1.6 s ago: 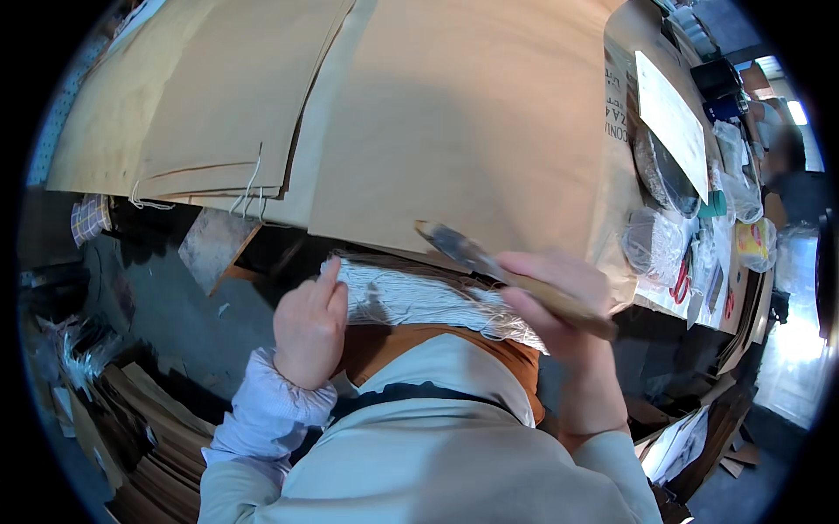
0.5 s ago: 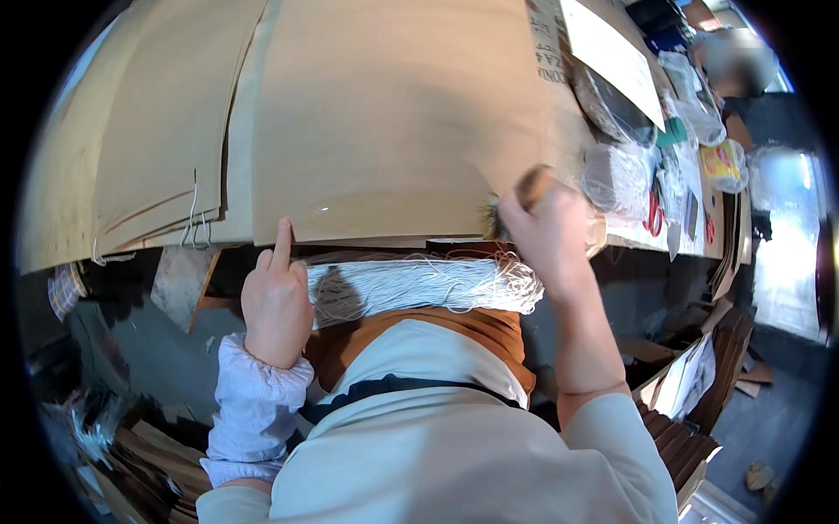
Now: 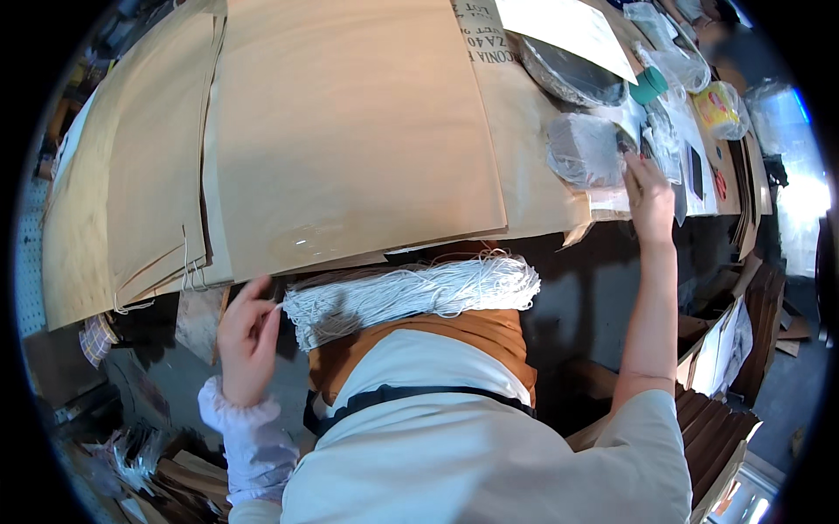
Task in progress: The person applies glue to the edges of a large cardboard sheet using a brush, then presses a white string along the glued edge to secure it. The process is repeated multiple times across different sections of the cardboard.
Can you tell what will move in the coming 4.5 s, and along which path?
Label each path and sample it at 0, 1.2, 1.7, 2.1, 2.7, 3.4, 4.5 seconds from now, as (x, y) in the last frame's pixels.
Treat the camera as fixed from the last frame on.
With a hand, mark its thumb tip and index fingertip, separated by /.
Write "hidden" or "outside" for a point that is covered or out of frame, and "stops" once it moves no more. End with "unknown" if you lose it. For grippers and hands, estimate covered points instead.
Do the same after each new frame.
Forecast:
wooden-handled glue brush: (631, 155) (625, 172) stops
large brown paper sheet: (351, 118) (351, 118) (351, 118) (334, 105) (332, 116) (341, 68) (164, 122)
length of white string: (279, 305) (364, 227) (385, 227) (358, 226) (359, 232) (363, 226) (214, 282)
left hand: (277, 319)/(277, 317) (238, 259)/(233, 247) (268, 275)/(280, 251) (269, 260)/(268, 253) (327, 269)/(304, 221) (250, 248)/(235, 228) (130, 296)/(143, 303)
right hand: (637, 172)/(630, 153) (488, 210)/(499, 200) (479, 218)/(490, 203) (456, 200)/(462, 199) (371, 255)/(366, 203) (478, 205)/(492, 179) (314, 201)/(307, 184)

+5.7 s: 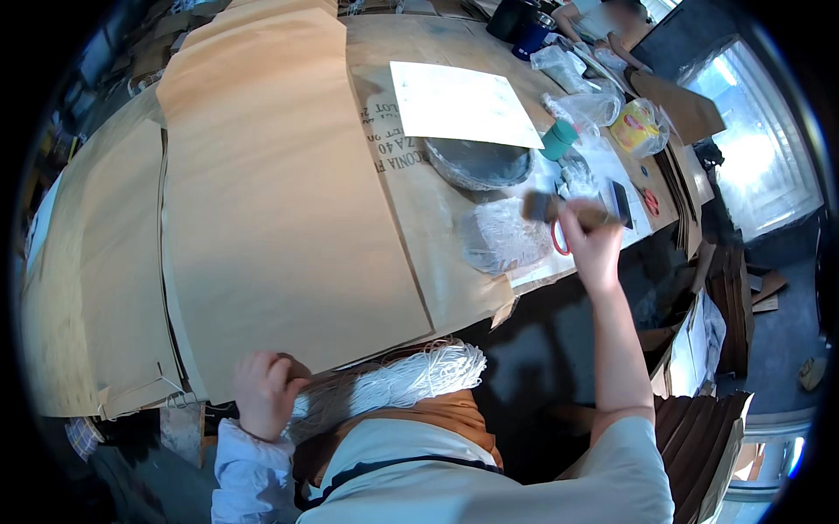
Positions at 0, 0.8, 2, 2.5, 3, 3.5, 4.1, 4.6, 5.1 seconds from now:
wooden-handled glue brush: (568, 210) (540, 140) (383, 333) (524, 217) (527, 241) stops
large brown paper sheet: (275, 183) (275, 183) (275, 183) (275, 183) (275, 183) (275, 183) (275, 183) (267, 256) (269, 243)
length of white string: hidden hidden hidden hidden (300, 501) (319, 344) (329, 346) stops
left hand: (298, 387)/(289, 367) (314, 432)/(315, 422) (254, 420)/(252, 420) (250, 421)/(247, 420) (261, 517)/(260, 511) (225, 381)/(222, 379) (238, 392)/(241, 375) (235, 366)/(227, 364) (274, 383)/(225, 349)
right hand: (556, 209)/(560, 206) (536, 131)/(545, 150) (374, 332)/(379, 331) (534, 229)/(531, 213) (379, 465)/(359, 463) (419, 312)/(422, 306) (412, 314)/(422, 311) (390, 305)/(398, 301) (371, 338)/(386, 288)

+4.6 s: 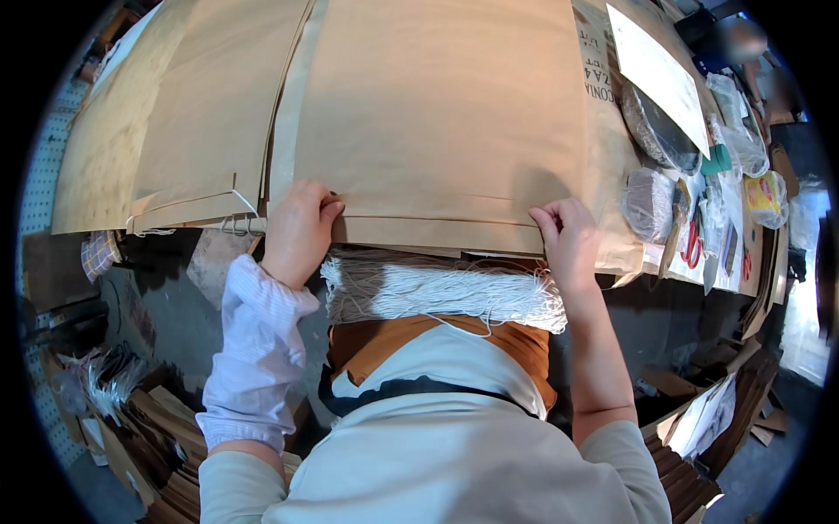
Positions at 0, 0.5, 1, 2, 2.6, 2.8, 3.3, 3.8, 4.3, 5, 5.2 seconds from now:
wooden-handled glue brush: (676, 225) (676, 225) (676, 225) (676, 225) (715, 213) (710, 158) (719, 162) (451, 266) (380, 238) (625, 215) (685, 216)
large brown paper sheet: (443, 98) (454, 86) (461, 44) (239, 68) (231, 66) stops
length of white string: (463, 223) (460, 224) (456, 224) (228, 196) hidden hidden hidden hidden hidden hidden hidden
length of white string: hidden hidden hidden hidden hidden hidden (418, 316) (255, 288) (287, 267) (324, 289) (337, 297)
left hand: (332, 204)/(323, 199) (370, 239)/(331, 181) (313, 210)/(285, 183) (140, 198)/(123, 200) (390, 310)/(393, 306) (392, 312)/(393, 307) (401, 325)/(401, 325) (317, 303)/(317, 299) (338, 276)/(332, 267) (323, 274)/(319, 276) (322, 311)/(321, 321)
right hand: (539, 212)/(549, 212) (508, 235)/(551, 193) (592, 236)/(600, 208) (356, 297)/(359, 275) (709, 212)/(711, 205) (704, 148)/(700, 152) (712, 146)/(709, 164) (453, 270)/(455, 246) (379, 244)/(380, 232) (662, 218)/(653, 210) (682, 236)/(683, 220)

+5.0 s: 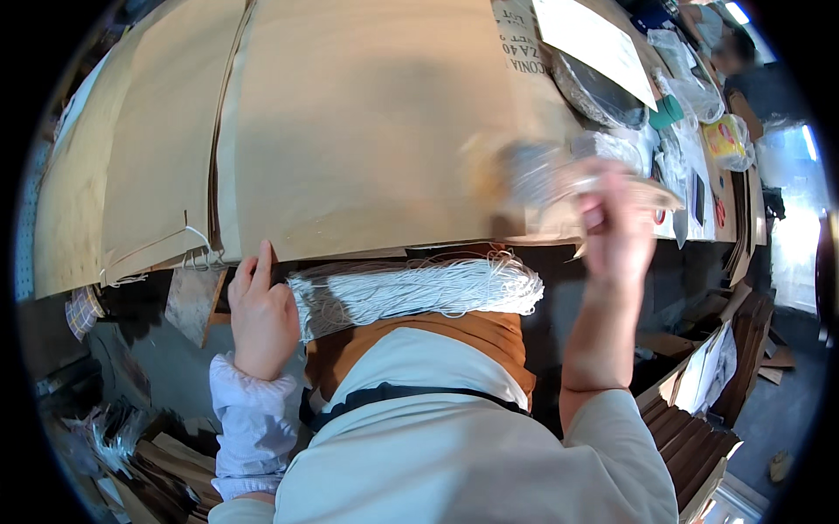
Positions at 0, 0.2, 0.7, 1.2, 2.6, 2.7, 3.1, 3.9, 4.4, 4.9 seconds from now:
wooden-handled glue brush: (564, 181) (639, 172) (633, 182) stops
large brown paper sheet: (374, 111) (374, 111) (374, 111) (374, 111) (374, 105) (376, 102) (381, 105) (374, 58) (370, 40) (192, 72)
length of white string: (280, 309) (292, 314) (384, 338) (386, 220) (377, 222) (381, 222) (385, 221) (386, 222) (382, 224) (240, 255)
left hand: (280, 294)/(276, 296) (280, 330)/(281, 340) (187, 338)/(193, 336) (253, 239)/(248, 237) (345, 267)/(305, 197) (339, 267)/(292, 196) (336, 265)/(290, 197) (321, 251)/(291, 200) (310, 245)/(268, 197) (131, 273)/(141, 278)
right hand: (604, 175)/(594, 169) (640, 193)/(637, 177) (539, 320)/(530, 314) (507, 216)/(513, 213) (444, 232)/(474, 173) (474, 241)/(507, 185) (474, 258)/(502, 206) (503, 212)/(524, 186) (524, 204)/(530, 182) (374, 184)/(369, 176)

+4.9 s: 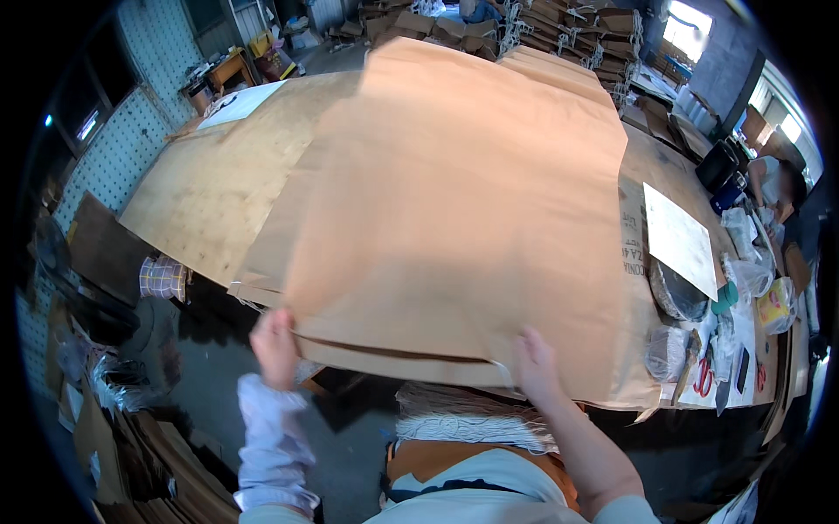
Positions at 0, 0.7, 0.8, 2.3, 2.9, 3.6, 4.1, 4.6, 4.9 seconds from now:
wooden-handled glue brush: (690, 360) (690, 360) (690, 360) (571, 388) (491, 368) (678, 350) (687, 371) stops
large brown paper sheet: (419, 196) (354, 201) stops
length of white string: hidden hidden hidden hidden hidden hidden (478, 471) (526, 366) (529, 367)
left hand: (283, 311)/(288, 320) (365, 366)/(364, 367) (387, 386)/(388, 386) (453, 425)/(461, 419) (430, 402)/(427, 401) (422, 399)/(421, 401) (455, 458)/(453, 453) (431, 349)/(430, 345) (433, 349)/(432, 344)
right hand: (515, 341)/(511, 333) (610, 393)/(606, 377) (637, 390)/(634, 372) (575, 396)/(582, 376) (490, 373)/(492, 365) (681, 355)/(678, 346) (539, 473)/(532, 465) (598, 379)/(599, 379) (602, 380)/(608, 377)

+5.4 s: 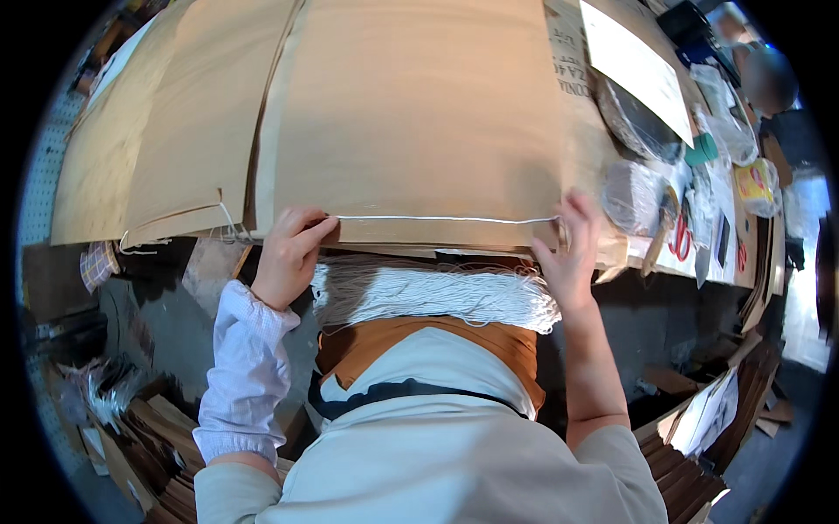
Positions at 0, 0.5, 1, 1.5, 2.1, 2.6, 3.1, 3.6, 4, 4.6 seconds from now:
wooden-handled glue brush: (662, 228) (662, 228) (662, 228) (662, 228) (662, 228) (662, 226) (614, 267) (374, 209) (520, 215) (514, 219)
large brown paper sheet: (419, 98) (419, 100) (424, 86) (411, 41) (197, 83) (195, 120) stops
length of white string: (442, 219) (438, 217) (435, 216) (418, 227) (187, 213) hidden hidden hidden hidden hidden
left hand: (315, 237)/(329, 218) (321, 208)/(311, 200) (338, 224)/(301, 179) (301, 219)/(305, 227) (119, 219)/(118, 227) (329, 304)/(329, 299) (371, 314)/(372, 307) (321, 278)/(318, 273) (315, 275)/(312, 272) (311, 275)/(308, 272)
right hand: (535, 223)/(548, 217) (518, 205)/(532, 194) (533, 218)/(573, 192) (545, 222)/(541, 217) (239, 198)/(242, 202) (671, 242)/(667, 210) (625, 250)/(623, 252) (363, 205)/(377, 213) (517, 199)/(531, 218) (499, 199)/(505, 225)

